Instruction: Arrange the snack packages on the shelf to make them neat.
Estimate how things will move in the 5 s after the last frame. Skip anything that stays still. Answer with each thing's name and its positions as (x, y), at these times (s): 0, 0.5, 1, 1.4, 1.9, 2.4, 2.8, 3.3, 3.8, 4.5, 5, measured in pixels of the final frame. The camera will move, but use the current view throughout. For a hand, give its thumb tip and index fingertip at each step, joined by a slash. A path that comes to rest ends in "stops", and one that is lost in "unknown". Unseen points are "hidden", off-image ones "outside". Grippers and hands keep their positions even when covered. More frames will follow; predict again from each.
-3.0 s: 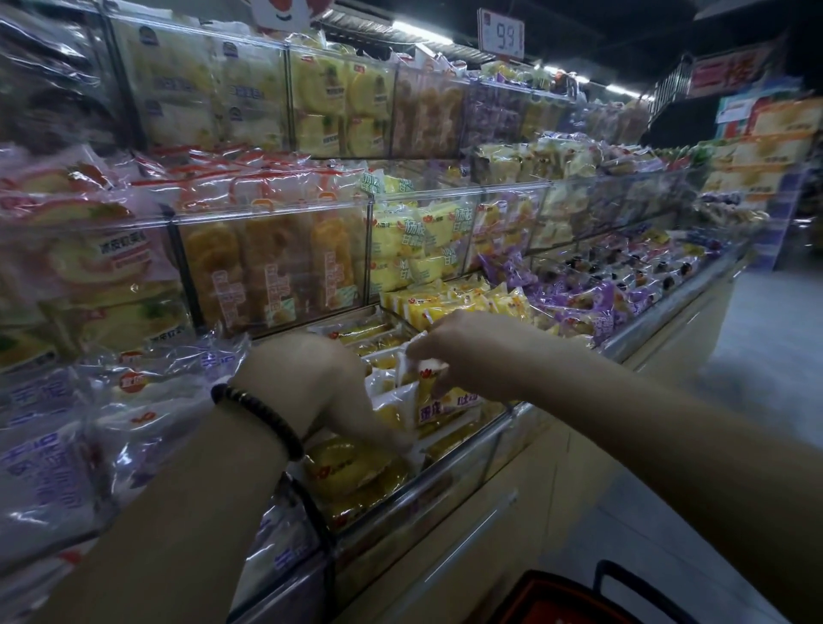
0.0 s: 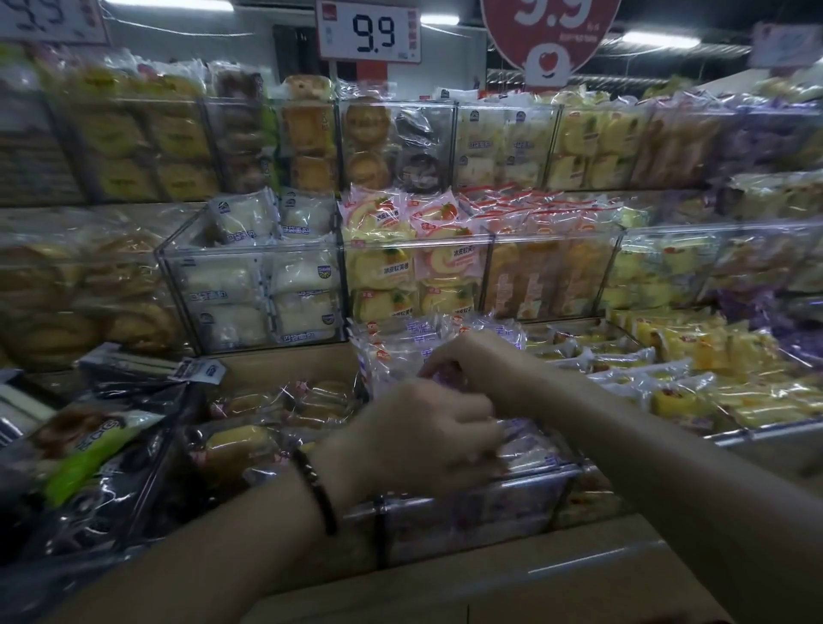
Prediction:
right hand: (451, 386)/(426, 379) (425, 383)/(417, 356) (447, 406)/(443, 335) (447, 420)/(438, 379) (531, 457)/(525, 422) (672, 370)/(660, 355) (723, 321)/(714, 310) outside outside (757, 291)/(734, 288) (711, 318)/(691, 321)

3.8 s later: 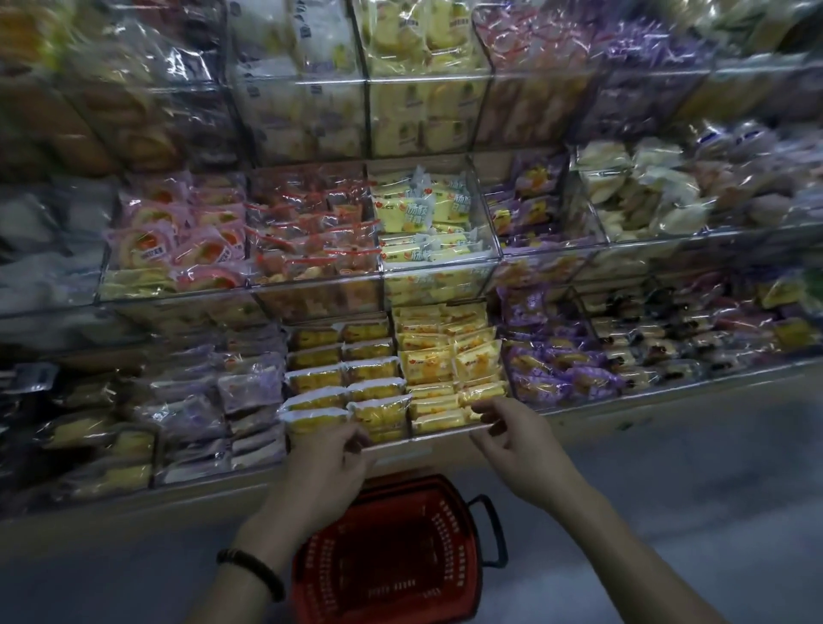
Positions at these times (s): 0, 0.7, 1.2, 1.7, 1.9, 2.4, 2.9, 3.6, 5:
left hand: (378, 448)/(376, 445) (438, 326)/(437, 319) (421, 318)/(430, 309) (412, 321)/(423, 311) (413, 325)/(421, 315) (417, 326)/(422, 316) (438, 338)/(433, 325) (420, 332)/(431, 325) (428, 370)/(433, 349)
right hand: (472, 425)/(472, 403) (490, 323)/(481, 313) (465, 328)/(457, 322) (481, 319)/(464, 310) (472, 316)/(459, 310) (474, 324)/(457, 315) (481, 334)/(474, 329) (489, 321)/(474, 316) (477, 364)/(469, 344)

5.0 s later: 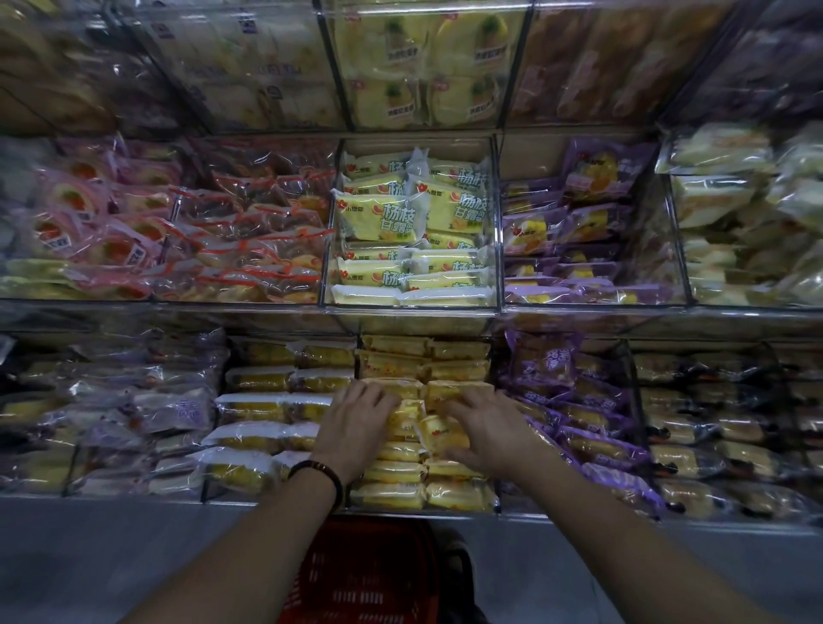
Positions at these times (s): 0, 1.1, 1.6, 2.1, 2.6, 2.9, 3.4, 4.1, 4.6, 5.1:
purple snack package: (541, 359) (541, 359) (541, 359) (541, 359) (541, 359) (555, 362) (566, 367) (722, 387) stops
yellow snack package: (447, 432) (457, 400) (456, 399) (453, 415) stops
yellow snack package: (396, 418) (389, 400) (387, 396) (384, 414) stops
left hand: (380, 435)/(395, 407) (411, 429)/(402, 399) (414, 422)/(405, 396) (500, 472)/(491, 457) (561, 403)/(536, 378) (581, 360)/(543, 349) (566, 376)/(559, 354) (545, 381)/(546, 373) (540, 382)/(542, 366) (531, 371)/(529, 362)
right hand: (445, 443)/(445, 408) (450, 422)/(448, 384) (441, 421)/(453, 393) (553, 455)/(560, 453) (606, 418)/(595, 393) (589, 386)/(589, 368) (590, 379)/(590, 379) (752, 381)/(752, 390) (638, 388)/(637, 379) (565, 401)/(563, 390)

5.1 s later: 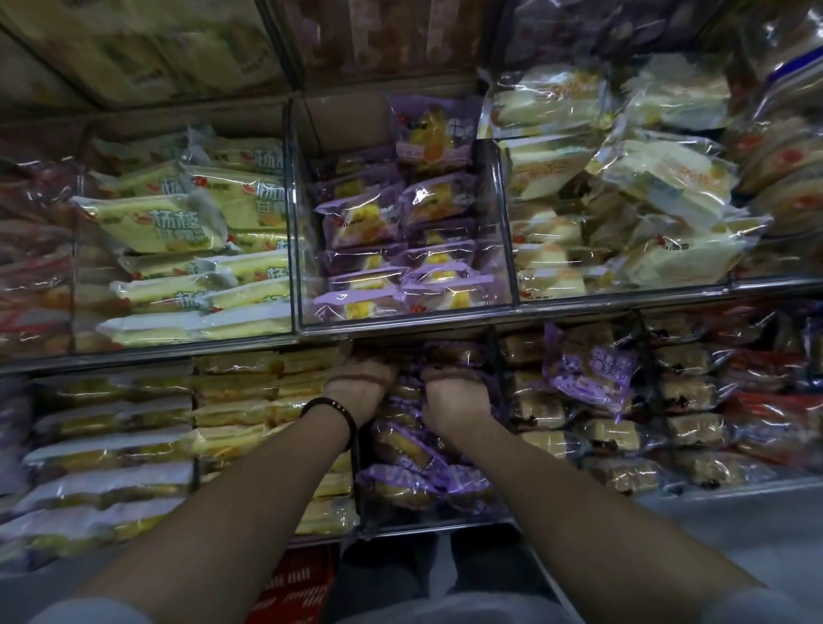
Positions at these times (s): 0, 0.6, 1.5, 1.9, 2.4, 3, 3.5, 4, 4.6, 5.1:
left hand: (392, 373)/(396, 359) (368, 387)/(379, 363) (402, 391)/(399, 373) (400, 387)/(397, 375) (405, 386)/(397, 377) (397, 392)/(387, 375) (401, 381)/(389, 369) (412, 385)/(415, 360) (407, 382)/(399, 367) (413, 393)/(405, 353)
right hand: (429, 401)/(430, 387) (430, 383)/(407, 370) (465, 381)/(458, 368) (455, 370)/(447, 363) (441, 360)/(431, 360) (478, 367)/(441, 370) (468, 388)/(450, 378) (454, 387)/(448, 344) (464, 406)/(444, 377) (457, 379)/(446, 361)

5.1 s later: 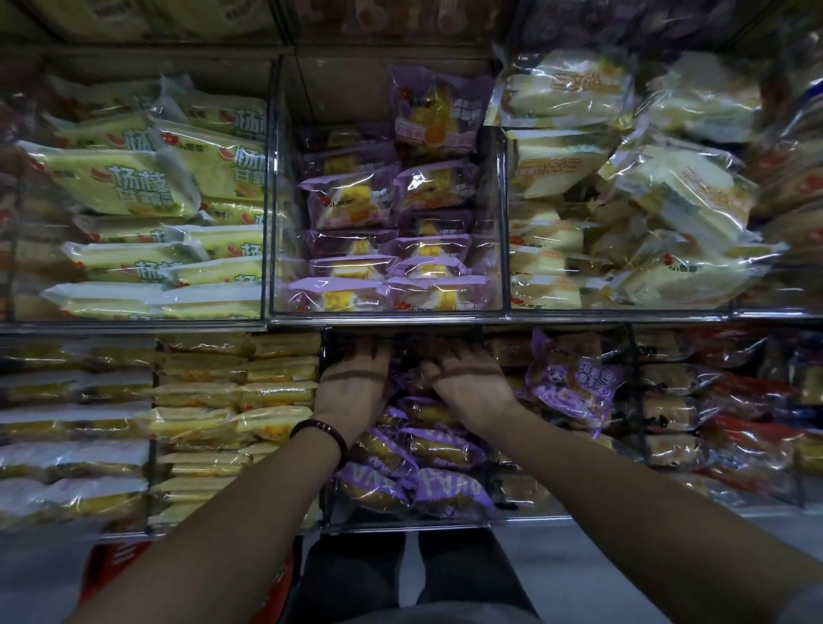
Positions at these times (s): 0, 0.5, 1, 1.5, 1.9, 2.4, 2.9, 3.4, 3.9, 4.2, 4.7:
left hand: (391, 389)/(386, 346) (389, 431)/(397, 397) (398, 429)/(386, 415) (383, 402)/(373, 389) (382, 399)/(373, 384) (375, 423)/(372, 394) (383, 462)/(391, 416) (372, 455)/(379, 435) (381, 458)/(385, 437) (371, 447)/(374, 418) (367, 446)/(374, 425)
right hand: (437, 379)/(428, 359) (445, 413)/(442, 394) (431, 413)/(422, 395) (443, 403)/(415, 383) (443, 422)/(423, 399) (441, 436)/(426, 405) (436, 419)/(426, 377) (442, 459)/(433, 419) (446, 456)/(434, 410) (440, 449)/(430, 412) (446, 445)/(434, 420)

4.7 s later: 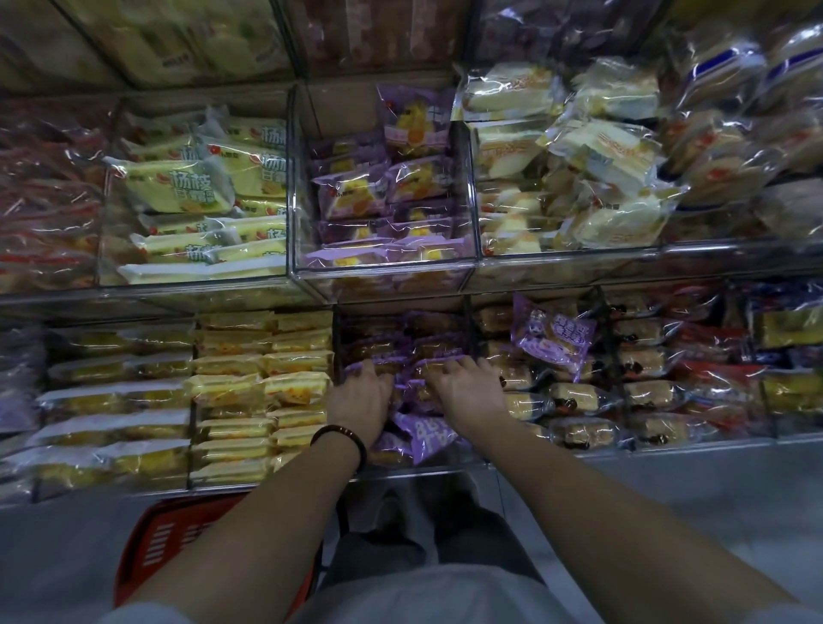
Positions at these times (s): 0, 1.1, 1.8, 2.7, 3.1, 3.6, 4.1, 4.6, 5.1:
purple snack package: (427, 435) (427, 435) (423, 443) (436, 418) (435, 409) (429, 429) (422, 429) (430, 432) (423, 421)
left hand: (376, 401)/(382, 384) (371, 409)/(377, 372) (386, 461)/(394, 429) (374, 427)/(389, 401) (378, 426)/(390, 394) (373, 412)/(385, 396) (378, 427)/(388, 393) (409, 435)/(401, 410) (375, 423)/(393, 390)
right hand: (444, 392)/(432, 374) (437, 404)/(432, 377) (440, 460)/(438, 414) (476, 399)/(454, 369) (434, 422)/(457, 388) (464, 433)/(448, 399) (457, 436)/(440, 383) (451, 450)/(441, 411) (446, 448)/(438, 402)

